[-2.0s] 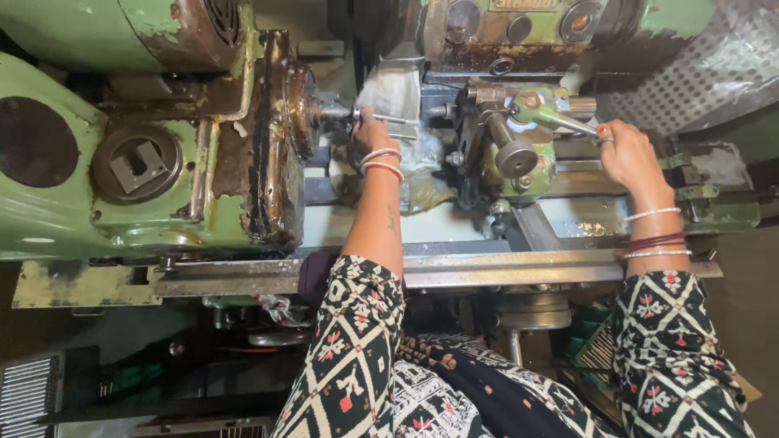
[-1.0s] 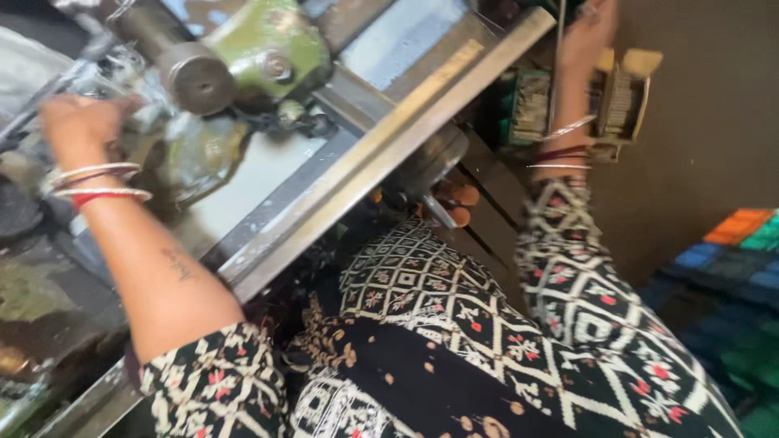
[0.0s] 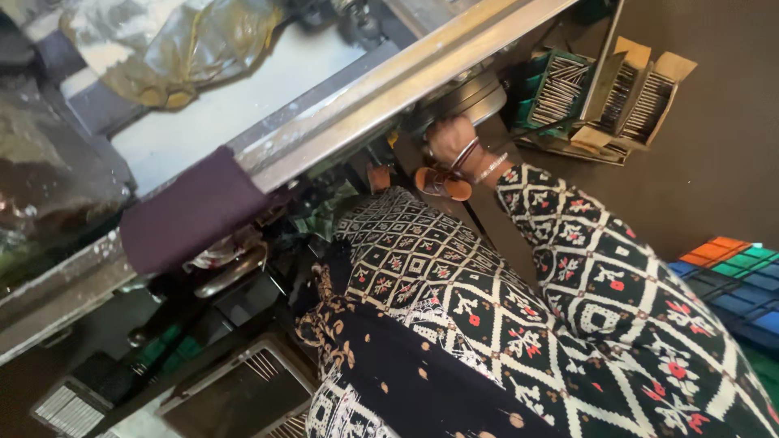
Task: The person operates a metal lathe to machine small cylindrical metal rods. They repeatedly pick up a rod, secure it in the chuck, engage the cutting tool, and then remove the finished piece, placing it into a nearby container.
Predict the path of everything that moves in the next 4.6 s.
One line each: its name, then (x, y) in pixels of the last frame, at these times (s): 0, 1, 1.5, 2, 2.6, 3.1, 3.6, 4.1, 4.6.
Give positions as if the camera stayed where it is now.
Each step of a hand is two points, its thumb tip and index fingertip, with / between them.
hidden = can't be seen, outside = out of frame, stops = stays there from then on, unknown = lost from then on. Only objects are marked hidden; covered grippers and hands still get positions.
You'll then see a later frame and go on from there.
steel feed handwheel: (463, 103) (453, 106) (454, 98) (451, 88) stops
steel rod: hidden hidden (175, 415) (219, 299) (243, 279) (258, 310) (269, 334) hidden hidden
metal lathe dog clamp: hidden hidden hidden (219, 294) (239, 245) (217, 272) (215, 181) (233, 165) (217, 234)
small metal wrench: hidden hidden hidden hidden (261, 224) (248, 202) (234, 179) (256, 166) (240, 239)
left hand: (358, 167)/(342, 172) (195, 317)/(194, 317) (141, 384)/(142, 381) (214, 299)/(211, 300) (244, 252)/(217, 261) (205, 288)/(201, 291) (258, 340)/(262, 342) (309, 371)/(306, 373) (215, 336)/(223, 320)
right hand: (431, 140)/(438, 137) (445, 117)/(465, 117) (454, 112)/(474, 109) (414, 171)/(405, 162) (245, 220)/(254, 224) (218, 250)/(223, 252) (215, 173)/(220, 168) (237, 158)/(244, 157) (229, 234)/(241, 233)

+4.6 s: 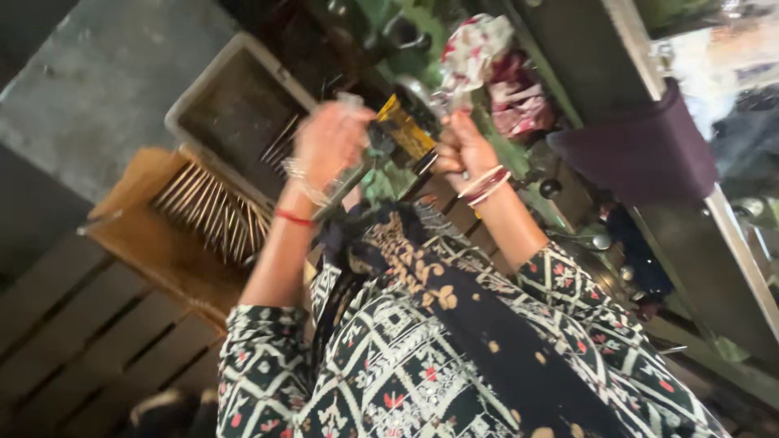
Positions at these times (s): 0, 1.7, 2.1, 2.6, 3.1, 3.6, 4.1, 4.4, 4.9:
steel rod: hidden outside outside outside outside outside outside outside (747, 44)
steel rod: (346, 107) outside (708, 45) (708, 31) (711, 30) (714, 29) (720, 29) (729, 39) (702, 30)
metal lathe dog clamp: (453, 102) outside outside outside outside outside outside outside outside
left hand: (337, 109)/(353, 115) outside outside/(741, 4) outside outside outside outside outside outside
right hand: (456, 116)/(454, 126) (725, 212)/(715, 212) outside outside outside outside outside outside outside

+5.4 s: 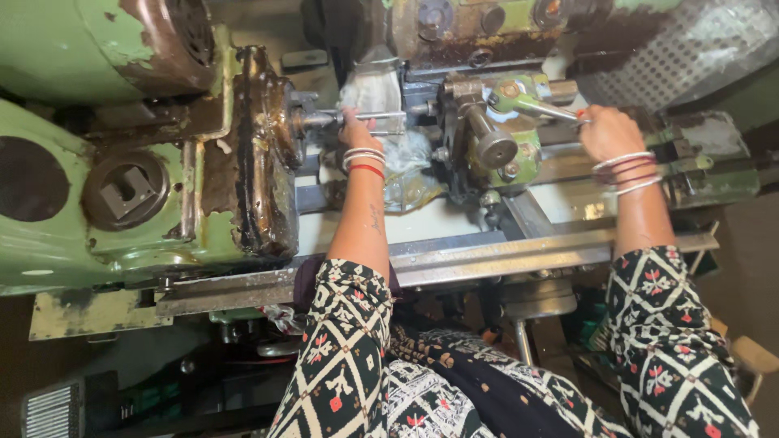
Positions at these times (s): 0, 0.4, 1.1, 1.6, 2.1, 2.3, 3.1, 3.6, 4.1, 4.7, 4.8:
steel rod: (382, 133) (380, 134) (388, 126) (197, 371) (241, 416) outside (241, 402) outside hidden hidden hidden
metal lathe dog clamp: (343, 131) (338, 133) (347, 116) (198, 360) (263, 383) (264, 387) (246, 390) (296, 327) (307, 313) stops
small metal wrench: hidden hidden hidden hidden (293, 360) (285, 380) (306, 345) (318, 325) (330, 314) stops
left hand: (339, 99)/(356, 102) (333, 99)/(351, 100) (401, 130)/(371, 108) (209, 346)/(202, 354) (273, 373)/(252, 376) (268, 388)/(249, 387) (257, 370)/(257, 370) (264, 437)/outside outside outside outside
right hand: (581, 123)/(585, 126) (593, 132)/(589, 118) (592, 251)/(591, 251) (389, 319)/(387, 314) (282, 351)/(286, 358) (272, 370)/(280, 379) (247, 377)/(253, 376) (306, 307)/(309, 311) (324, 303)/(327, 309) stops

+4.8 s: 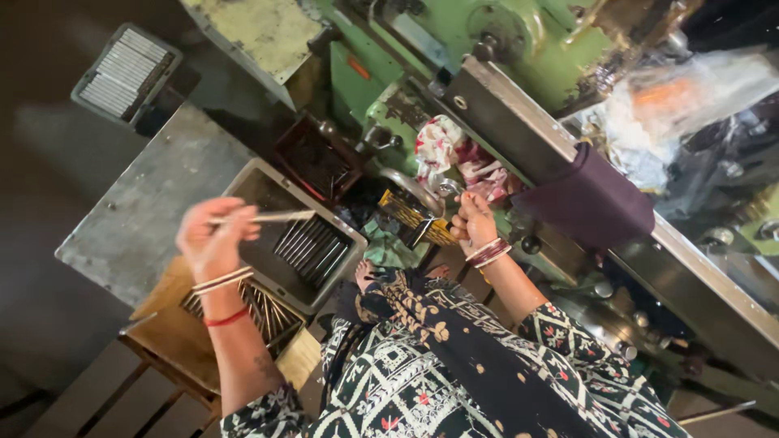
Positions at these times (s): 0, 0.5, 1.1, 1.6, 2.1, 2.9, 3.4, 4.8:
steel rod: (265, 218) (424, 219) (403, 215) (426, 222) (388, 210) (521, 207) outside (693, 112)
metal lathe dog clamp: (449, 189) (438, 191) (435, 221) (448, 255) (375, 210) (487, 204) outside (666, 76)
small metal wrench: (460, 204) (447, 228) (436, 239) (475, 243) (515, 248) (697, 278) outside hidden
left hand: (228, 208)/(227, 199) (434, 204)/(437, 180) (442, 223)/(437, 205) (471, 248)/(450, 247) (401, 196)/(376, 207) (513, 194)/(489, 198) outside/(740, 60) (677, 72)/(659, 87)
right hand: (464, 192)/(459, 197) (445, 198)/(439, 205) (438, 217)/(441, 236) (450, 236)/(457, 266) (510, 244)/(505, 252) (688, 278)/(679, 275) outside outside

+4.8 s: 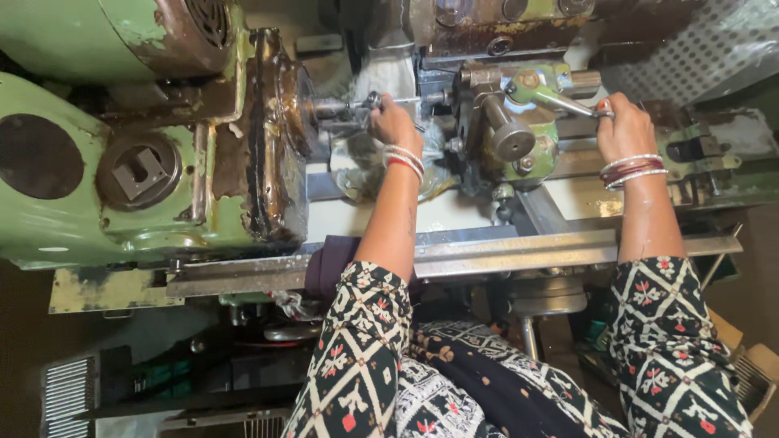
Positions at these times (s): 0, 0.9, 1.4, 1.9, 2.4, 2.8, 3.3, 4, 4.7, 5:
steel rod: (402, 101) (402, 101) (403, 126) (395, 119) (390, 121) (389, 121) (390, 123) (151, 306) (219, 431) outside
steel rod: (402, 117) (398, 102) (401, 114) (390, 102) (388, 103) (384, 104) (386, 102) (386, 102) hidden hidden
metal lathe dog clamp: (354, 109) (354, 109) (365, 125) (357, 119) (354, 118) (348, 118) (276, 166) (105, 279) (211, 403) (202, 430)
metal lathe dog clamp: (374, 101) (365, 93) (366, 111) (355, 104) (350, 106) (343, 106) (344, 108) hidden hidden hidden
left hand: (380, 88)/(388, 100) (371, 79)/(380, 84) (370, 88)/(379, 95) (357, 88)/(366, 89) (350, 87)/(364, 87) (344, 90)/(359, 91) (413, 97)/(402, 102) (139, 275)/(121, 270) (226, 396)/(226, 397) (212, 430)/(221, 421)
right hand: (606, 109)/(605, 107) (604, 110)/(604, 114) (615, 112)/(614, 112) (614, 108)/(613, 112) (596, 140)/(595, 135) (600, 140)/(597, 125) unknown

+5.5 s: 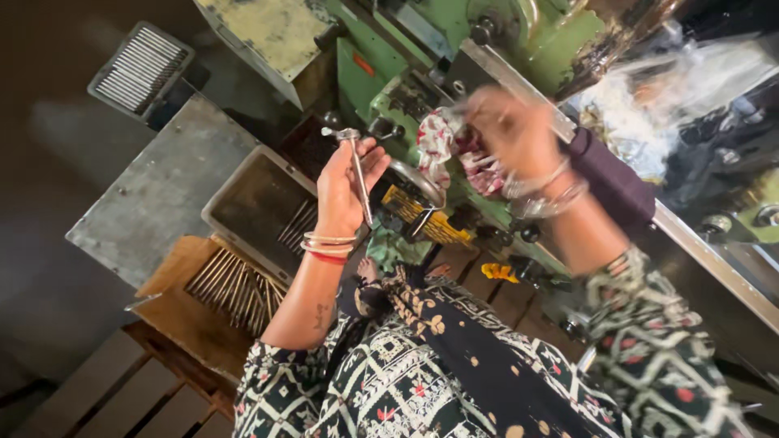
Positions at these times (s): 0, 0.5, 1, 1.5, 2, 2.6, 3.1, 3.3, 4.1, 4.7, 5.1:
steel rod: (360, 180) (402, 190) (377, 180) (353, 169) (425, 180) (425, 199) (274, 210) (298, 204) (381, 215) (373, 213) (400, 194)
metal lathe dog clamp: (347, 135) (399, 142) (370, 133) (324, 122) (423, 133) (404, 154) (245, 162) (285, 164) (413, 198) (411, 195) (402, 187)
flat metal snap gauge: (469, 116) (433, 188) (472, 185) (511, 166) (443, 194) (447, 212) (561, 142) hidden hidden hidden hidden
left hand: (343, 146)/(359, 147) (392, 148)/(418, 156) (365, 138)/(381, 146) (337, 128)/(361, 128) (415, 142)/(438, 148) (405, 157)/(417, 167) (272, 173)/(280, 174) (283, 177)/(282, 178) (418, 202)/(403, 179) (409, 205)/(398, 179) (419, 180)/(405, 180)
right hand: (486, 107)/(473, 104) (453, 196)/(430, 179) (486, 187)/(472, 182) (502, 182)/(494, 177) (459, 200)/(442, 182) (462, 214)/(450, 198) (547, 141)/(535, 135) unknown

